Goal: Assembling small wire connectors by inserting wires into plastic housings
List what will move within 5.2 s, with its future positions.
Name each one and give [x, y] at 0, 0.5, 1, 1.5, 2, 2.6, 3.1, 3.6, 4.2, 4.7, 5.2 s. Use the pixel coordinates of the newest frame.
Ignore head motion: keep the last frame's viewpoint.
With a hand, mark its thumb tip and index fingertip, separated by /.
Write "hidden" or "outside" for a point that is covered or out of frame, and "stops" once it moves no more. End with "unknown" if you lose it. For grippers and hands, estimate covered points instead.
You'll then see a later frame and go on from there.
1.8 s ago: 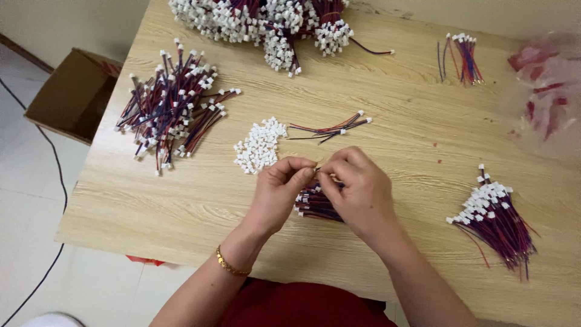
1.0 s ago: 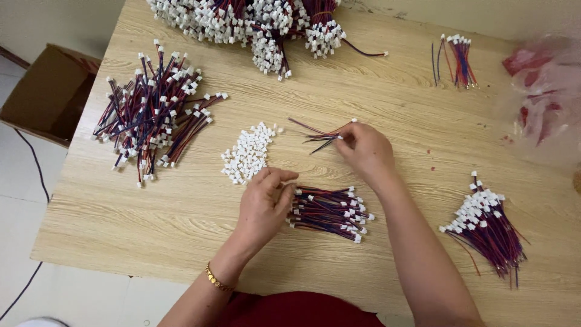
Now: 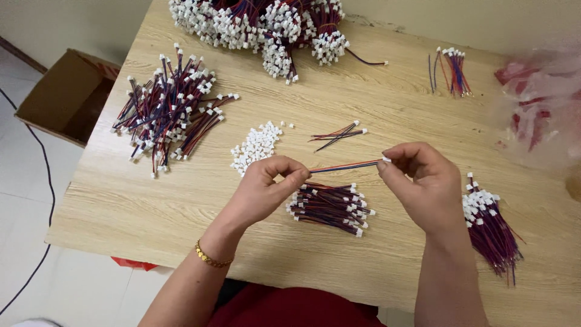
red and blue wire lead with white plug: [346, 166] [320, 178] [322, 173] [320, 171] [312, 172] [312, 172] [313, 172] [313, 171] [311, 172] stops
left hand: [305, 172]/[309, 173] [316, 181]/[314, 182] [309, 172]/[311, 172] [306, 170]/[309, 171] [302, 170]/[306, 171] [305, 170]/[308, 168] [305, 170]/[309, 168] [304, 167]/[307, 167] [301, 168]/[307, 171] [303, 167]/[307, 166] [297, 165]/[302, 174]
right hand: [383, 168]/[392, 154] [325, 179]/[324, 177] [327, 177]/[325, 179] [324, 174]/[322, 173] [315, 174]/[313, 174] [314, 176]/[315, 178] [315, 175]/[316, 178] [314, 174]/[317, 178] [313, 175]/[313, 179] stops

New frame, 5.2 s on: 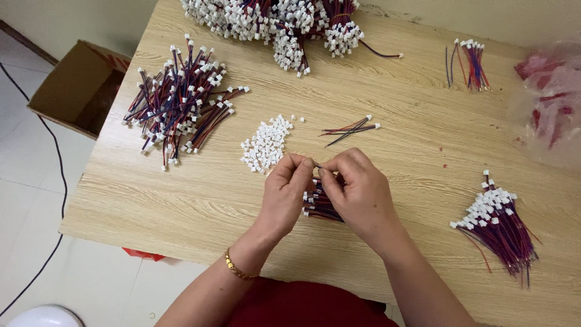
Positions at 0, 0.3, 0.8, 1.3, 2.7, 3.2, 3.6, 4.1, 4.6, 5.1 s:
red and blue wire lead with white plug: [320, 166] [323, 167] [322, 169] [338, 160] [321, 184] [321, 184] [321, 183] [321, 180] [324, 176] [325, 174]
small white plastic housing: [302, 119] [302, 119] [302, 119] [303, 117] [311, 178] [314, 180] [316, 180] [316, 179] [316, 175] [315, 173]
left hand: [308, 160]/[313, 169] [308, 161]/[317, 169] [312, 162]/[317, 164] [300, 119]/[302, 121] [308, 179]/[311, 170] [309, 180]/[313, 174] [312, 181]/[314, 172] [312, 180]/[313, 173] [315, 175]/[318, 169] [311, 172]/[316, 165]
right hand: [324, 169]/[323, 171] [325, 171]/[324, 172] [325, 170]/[323, 173] [340, 163]/[339, 166] [322, 188]/[327, 191] [322, 188]/[326, 192] [321, 185]/[325, 189] [321, 184]/[324, 184] [324, 182]/[323, 176] [327, 177]/[332, 181]

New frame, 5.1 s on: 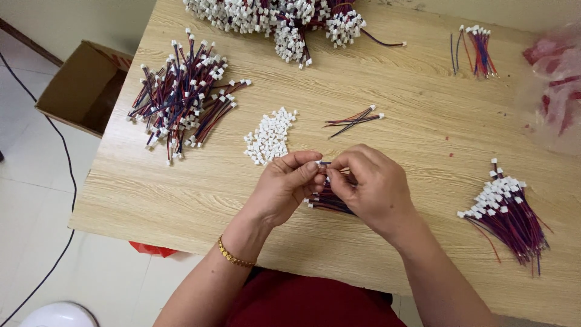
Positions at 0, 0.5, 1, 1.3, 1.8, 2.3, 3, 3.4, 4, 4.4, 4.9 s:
red and blue wire lead with white plug: [329, 164] [331, 163] [334, 164] [351, 169] [351, 169] [351, 169] hidden hidden hidden hidden hidden
red and blue wire lead with white plug: [353, 121] [353, 121] [353, 121] [351, 124] [355, 124] [363, 140] [334, 165] [335, 162] [333, 160] stops
left hand: [314, 164]/[320, 157] [318, 165]/[323, 158] [324, 168]/[324, 163] [320, 167]/[323, 159] [327, 134]/[326, 107] [341, 150]/[349, 149] [327, 167]/[326, 162] [327, 165]/[326, 162] [324, 161]/[326, 160] [321, 157]/[323, 156] [320, 156]/[323, 158]
right hand: [330, 168]/[336, 171] [334, 164]/[339, 169] [340, 160]/[341, 156] [371, 108]/[373, 98] [382, 104]/[384, 99] [384, 132]/[390, 129] [340, 163]/[337, 166] [340, 165]/[338, 165] [339, 164]/[335, 166] stops

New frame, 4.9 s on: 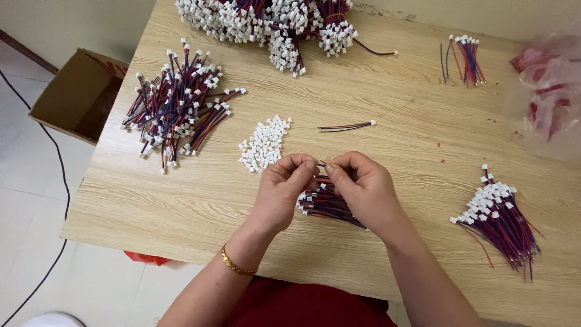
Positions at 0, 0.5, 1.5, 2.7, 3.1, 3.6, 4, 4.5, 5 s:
red and blue wire lead with white plug: [323, 164] [322, 167] [334, 160] [324, 174] [323, 175] [323, 173] [322, 174] [324, 172] [319, 170]
left hand: [314, 163]/[316, 164] [305, 160]/[306, 165] [308, 138]/[311, 138] [307, 164]/[314, 163] [306, 165]/[313, 163] [306, 166]/[315, 163] [311, 169]/[316, 165] [314, 170]/[319, 166] [310, 167]/[314, 164]
right hand: [329, 169]/[327, 169] [324, 170]/[326, 168] [335, 167]/[335, 168] [325, 178]/[328, 181] [326, 178]/[328, 182] [325, 177]/[329, 180] [324, 180]/[327, 182] [324, 176]/[327, 177] [321, 176]/[321, 177]

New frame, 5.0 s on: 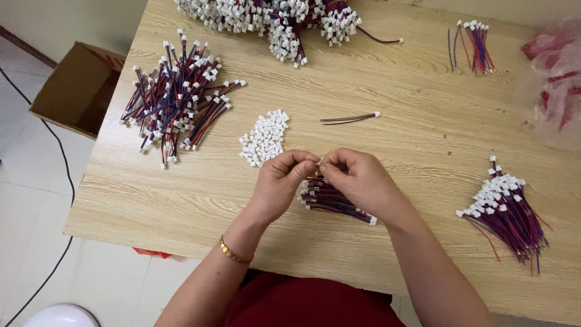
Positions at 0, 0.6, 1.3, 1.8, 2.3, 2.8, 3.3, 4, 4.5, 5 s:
red and blue wire lead with white plug: [321, 164] [322, 164] [324, 164] [323, 164] [327, 162] [329, 159] [326, 154] [347, 165] stops
red and blue wire lead with white plug: [350, 119] [350, 119] [350, 119] [350, 119] [350, 119] [350, 119] [350, 119] [348, 121] [347, 145] [349, 156]
left hand: [312, 161]/[317, 158] [315, 161]/[319, 157] [318, 162]/[322, 158] [310, 157]/[316, 155] [313, 156]/[319, 154] [321, 157]/[324, 154] [317, 150]/[321, 148] [318, 156]/[320, 150] [353, 149]/[356, 127] [308, 160]/[310, 163]
right hand: [323, 170]/[323, 172] [323, 170]/[323, 170] [327, 166]/[326, 167] [323, 171]/[324, 167] [329, 163]/[334, 167] [330, 162]/[334, 167] [331, 152]/[332, 155] [373, 120]/[374, 113] [363, 143]/[359, 141] [387, 159]/[386, 151]

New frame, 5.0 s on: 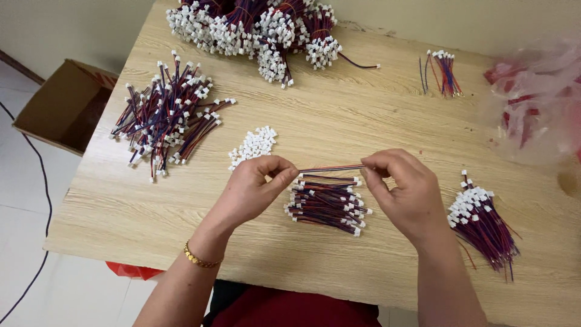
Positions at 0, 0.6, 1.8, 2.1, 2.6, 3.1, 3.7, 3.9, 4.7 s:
red and blue wire lead with white plug: [331, 168] [314, 179] [309, 184] [322, 172] [327, 172] [325, 177] [316, 185] stops
small white plastic housing: hidden hidden hidden hidden [284, 157] [292, 166] [305, 181] stops
left hand: [294, 171]/[296, 174] [309, 182]/[311, 184] [303, 185]/[302, 182] [268, 132]/[270, 125] [277, 158]/[273, 148] [293, 160]/[290, 156] [305, 182]/[302, 173] [300, 182]/[301, 172] [299, 182]/[305, 175]
right hand: [366, 170]/[365, 162] [318, 184]/[317, 182] [315, 190]/[311, 186] [323, 175]/[322, 177] [329, 175]/[327, 176] [328, 183]/[326, 182] [321, 189]/[322, 189] [319, 189]/[322, 190] [315, 189]/[318, 191]

